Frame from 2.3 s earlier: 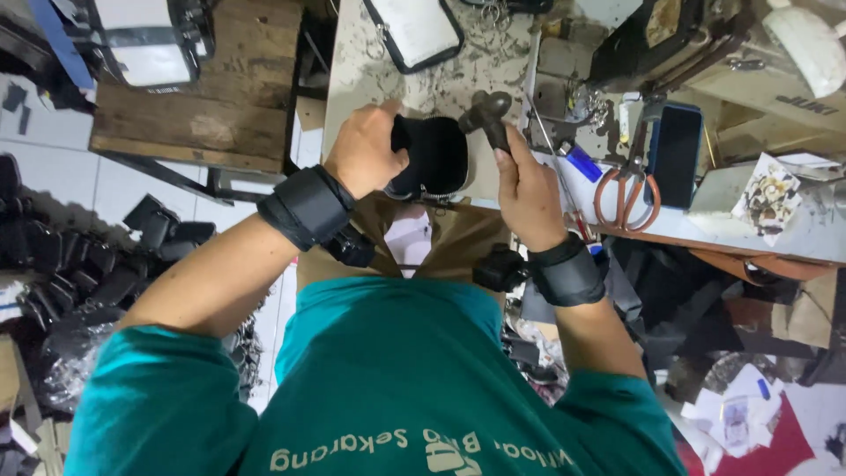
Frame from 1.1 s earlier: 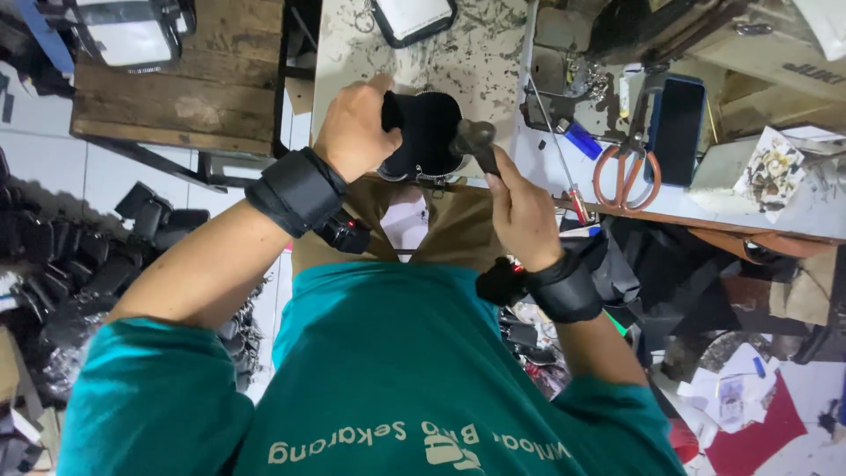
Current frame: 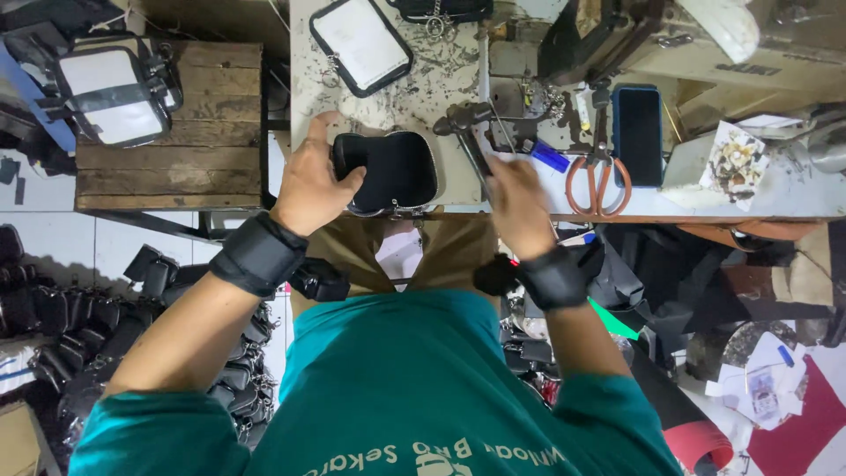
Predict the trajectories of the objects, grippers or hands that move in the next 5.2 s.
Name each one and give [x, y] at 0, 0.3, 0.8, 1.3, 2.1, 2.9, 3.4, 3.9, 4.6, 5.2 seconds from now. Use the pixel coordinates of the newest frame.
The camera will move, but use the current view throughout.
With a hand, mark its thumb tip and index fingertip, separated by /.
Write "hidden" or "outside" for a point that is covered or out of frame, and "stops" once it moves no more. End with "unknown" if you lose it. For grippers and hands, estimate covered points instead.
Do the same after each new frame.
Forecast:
black zippered pouch: [385, 172] [386, 171] [392, 160] [392, 193] [394, 172] [394, 179] [404, 176] [399, 183] [396, 189] [393, 189]
long red-handled screwdriver: [510, 145] [526, 168] [489, 98] stops
left hand: [362, 172]/[335, 116] [357, 186]/[322, 107] [357, 179]/[349, 167] [357, 149]/[357, 143] [360, 122]/[374, 116] [349, 115]/[362, 100] [339, 101]/[350, 59] [293, 143]/[343, 106] [285, 139]/[327, 107] [321, 146]/[326, 102]
right hand: [491, 178]/[487, 159] [543, 222]/[550, 206] [527, 161]/[536, 143] [389, 181]/[378, 142] [404, 153]/[431, 112] [415, 143]/[431, 124] [458, 141]/[454, 139] [456, 128]/[451, 121] [451, 123]/[446, 125] [447, 121]/[440, 125]

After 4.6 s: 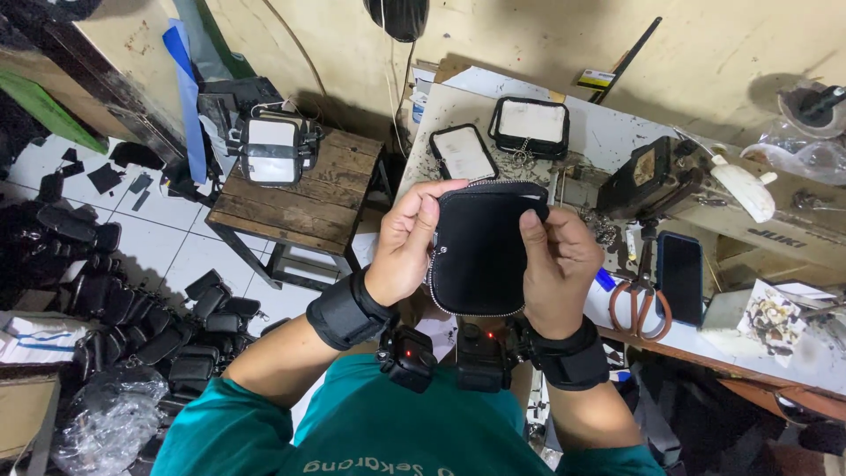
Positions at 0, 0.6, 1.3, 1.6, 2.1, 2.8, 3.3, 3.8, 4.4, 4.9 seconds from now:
black zippered pouch: [484, 249] [482, 248] [464, 246] [462, 250] [459, 254] [461, 276] [471, 264] [463, 260] [460, 262] [452, 268]
left hand: [426, 194]/[456, 182] [443, 205]/[455, 179] [420, 195]/[435, 177] [412, 196]/[424, 179] [419, 199]/[430, 184] [471, 227]/[469, 199] [454, 244]/[459, 228] [432, 240]/[429, 240] [449, 222]/[462, 211] [446, 226]/[451, 215]
right hand: [534, 214]/[529, 215] [532, 211]/[526, 213] [520, 218]/[526, 217] [515, 221]/[520, 226] [513, 217]/[515, 227] [492, 225]/[498, 217] [499, 232]/[507, 243] [492, 248]/[503, 258] [486, 251]/[486, 253] [492, 240]/[492, 233]

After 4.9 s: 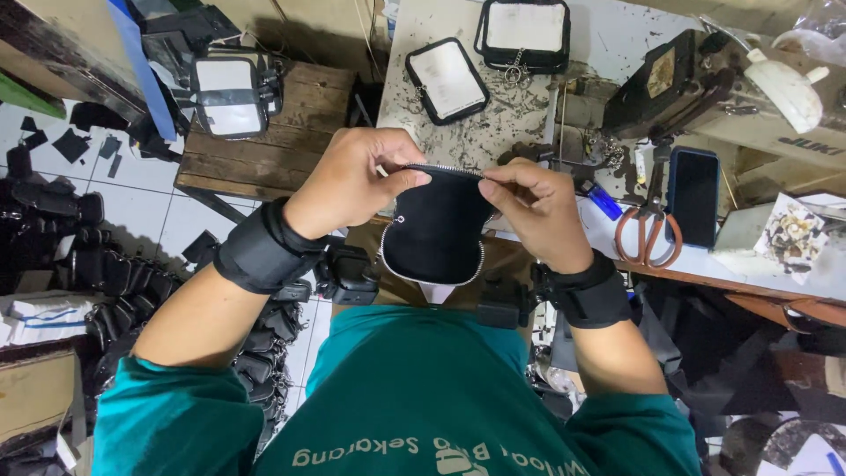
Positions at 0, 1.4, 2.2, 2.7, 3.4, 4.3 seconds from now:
black zippered pouch: [438, 222] [441, 194] [442, 195] [443, 195] [446, 187] [446, 185]
dark metal hammer: hidden [524, 173] [468, 176] [481, 176] [488, 187] [480, 229]
left hand: [426, 174]/[430, 161] [416, 187]/[428, 143] [427, 187]/[424, 153] [426, 183]/[426, 160] [423, 186]/[418, 165] [422, 188]/[418, 154]
right hand: [482, 186]/[482, 177] [523, 182]/[524, 170] [473, 185]/[471, 165] [486, 186]/[483, 167] [487, 198]/[494, 174] [482, 241]/[484, 217]

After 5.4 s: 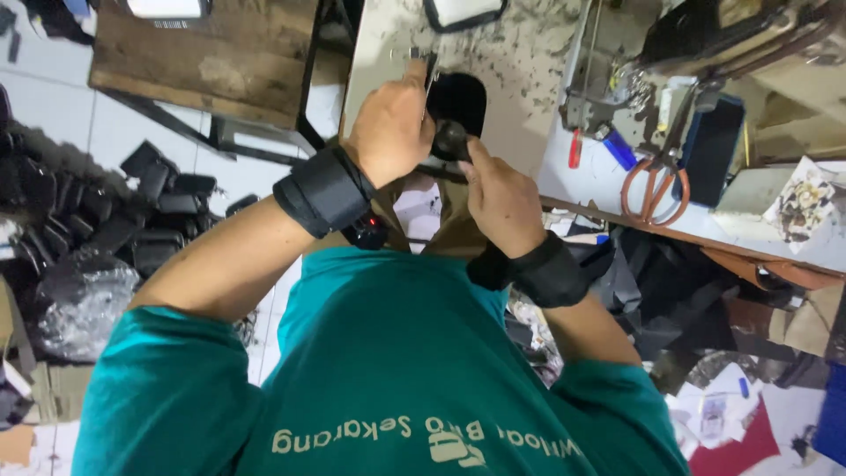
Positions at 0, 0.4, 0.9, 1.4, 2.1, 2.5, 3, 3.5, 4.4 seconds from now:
black zippered pouch: [451, 106] [447, 131] [449, 134] [454, 131] [452, 132] [456, 126] [454, 115] [449, 114] [441, 98]
dark metal hammer: [461, 153] [473, 121] [475, 109] [489, 106] [502, 108] [506, 124] [508, 139] [486, 160] [521, 135]
left hand: [416, 113]/[417, 75] [424, 125]/[421, 93] [427, 131]/[426, 96] [426, 126]/[424, 78] [428, 128]/[424, 86] [432, 123]/[425, 85] [425, 114]/[423, 78] [421, 116]/[420, 67] [410, 98]/[400, 83]
right hand: [473, 174]/[470, 139] [473, 136]/[477, 112] [475, 120]/[481, 100] [488, 120]/[495, 96] [506, 117]/[509, 101] [502, 136]/[507, 117] [507, 155]/[511, 127] [494, 176]/[496, 146] [519, 149]/[527, 127]

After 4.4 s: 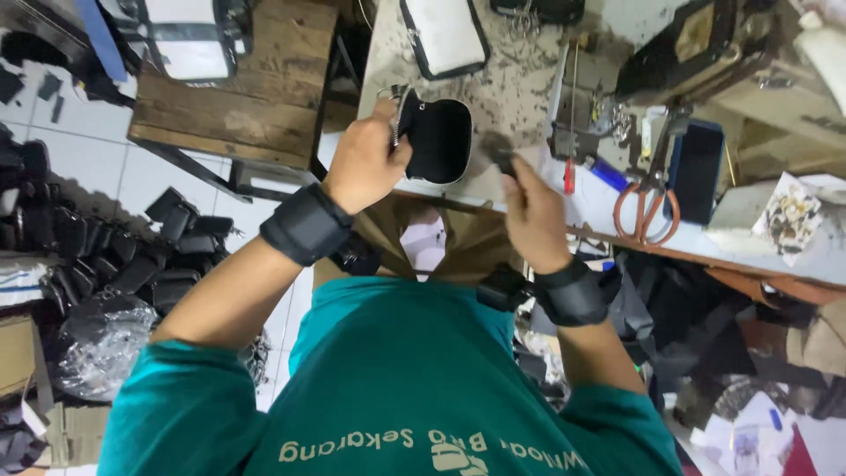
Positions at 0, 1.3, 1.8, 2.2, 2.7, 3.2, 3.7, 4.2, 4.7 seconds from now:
black zippered pouch: [432, 138] [463, 94] [453, 137] [456, 138] [456, 109] [458, 122] [450, 168] [472, 165] [463, 183]
dark metal hammer: [506, 165] hidden [541, 171] stops
left hand: [404, 139]/[395, 126] [402, 113]/[397, 71] [478, 203]/[438, 89] [484, 195]/[459, 79] [398, 66]/[479, 52] [396, 45]/[446, 90] [433, 140]/[427, 138] [473, 244]/[473, 103] [472, 225]/[474, 132]
right hand: [506, 178]/[512, 158] [545, 144]/[540, 93] [484, 183]/[468, 176] [463, 187]/[452, 153] [507, 136]/[510, 176] [511, 127]/[498, 116] [489, 145]/[523, 88] [492, 164]/[490, 114] [490, 179]/[485, 155]

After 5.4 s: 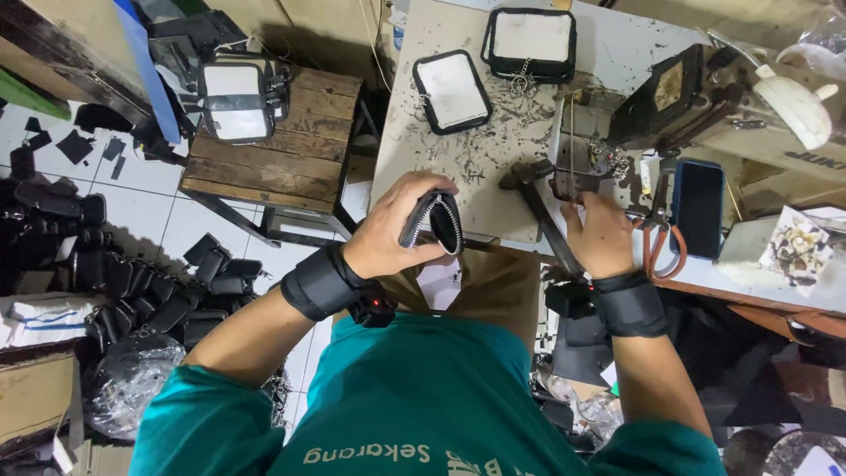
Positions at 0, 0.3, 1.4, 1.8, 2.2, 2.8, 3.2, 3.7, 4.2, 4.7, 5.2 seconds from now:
black zippered pouch: [434, 222] [434, 226] [412, 216] [410, 214] [405, 210] [396, 209] [412, 211] [422, 212] stops
long red-handled screwdriver: [571, 161] [575, 163] [525, 162] hidden [482, 148] [404, 192] [492, 195] [528, 214] [528, 191] [510, 197] [489, 206]
left hand: [456, 247]/[451, 181] [454, 253]/[453, 185] [430, 252]/[428, 182] [428, 248]/[428, 180] [420, 244]/[420, 176] [410, 242]/[411, 170] [410, 234]/[425, 174] [411, 233]/[430, 175] [415, 232]/[426, 175] [428, 245]/[432, 177] [430, 242]/[436, 170]
right hand: [570, 208]/[579, 203] [572, 220]/[582, 210] [435, 271]/[431, 279] [541, 248]/[529, 239] [556, 157]/[567, 146] [505, 197]/[488, 170] [516, 215]/[479, 187] [508, 214]/[486, 195] [501, 205]/[474, 188] [491, 200]/[466, 188] [490, 202]/[461, 192]

